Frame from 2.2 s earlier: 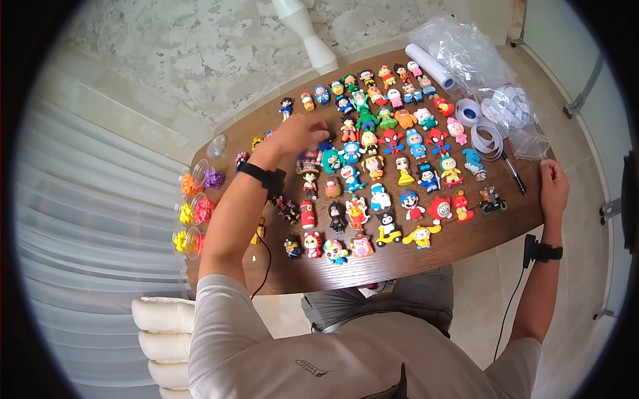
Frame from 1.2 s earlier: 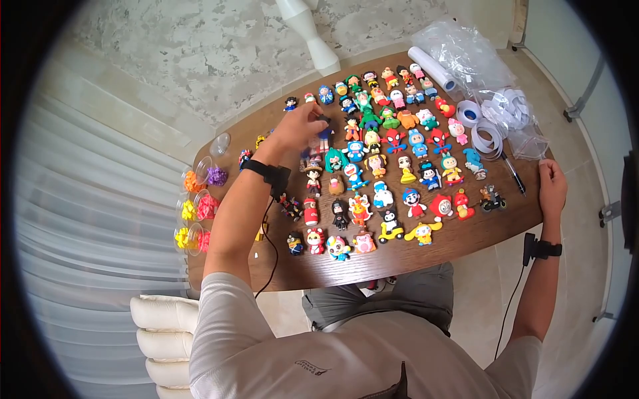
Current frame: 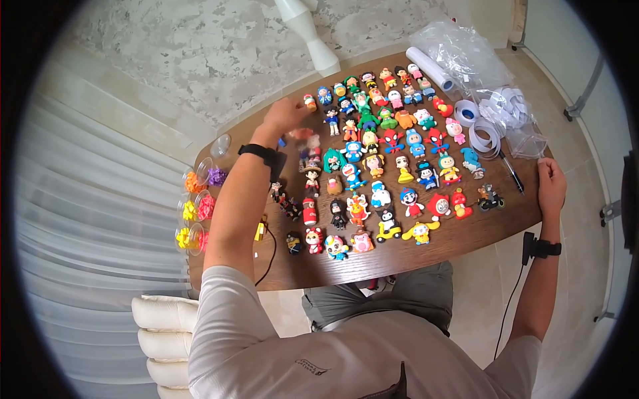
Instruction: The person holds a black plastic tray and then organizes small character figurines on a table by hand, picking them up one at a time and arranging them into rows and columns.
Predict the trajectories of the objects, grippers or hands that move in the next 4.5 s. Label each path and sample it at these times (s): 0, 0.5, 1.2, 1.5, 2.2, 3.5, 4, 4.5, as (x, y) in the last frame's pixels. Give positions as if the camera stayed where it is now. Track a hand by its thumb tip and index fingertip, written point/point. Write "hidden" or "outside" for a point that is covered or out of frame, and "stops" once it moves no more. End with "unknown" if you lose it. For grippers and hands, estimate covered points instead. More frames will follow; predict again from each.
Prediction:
small orange and pink figurine: (301, 134) (307, 131) (314, 123) stops
left hand: (308, 112)/(301, 114) (303, 127)/(298, 125) (286, 117)/(286, 109) (293, 121)/(294, 115) (292, 128)/(293, 125) (272, 143)/(267, 136) (274, 146)/(269, 137) (271, 144)/(271, 142)

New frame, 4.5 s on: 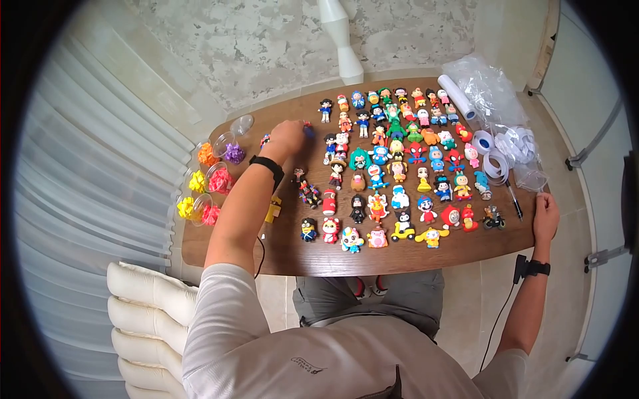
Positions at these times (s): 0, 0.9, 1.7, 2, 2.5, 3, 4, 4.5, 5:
red and blue robot figurine: (309, 131) (311, 145) stops
left hand: (299, 133)/(299, 131) (302, 149)/(305, 137) (301, 147)/(302, 136) (303, 149)/(302, 137) (304, 151)/(302, 137) (308, 152)/(303, 136) stops

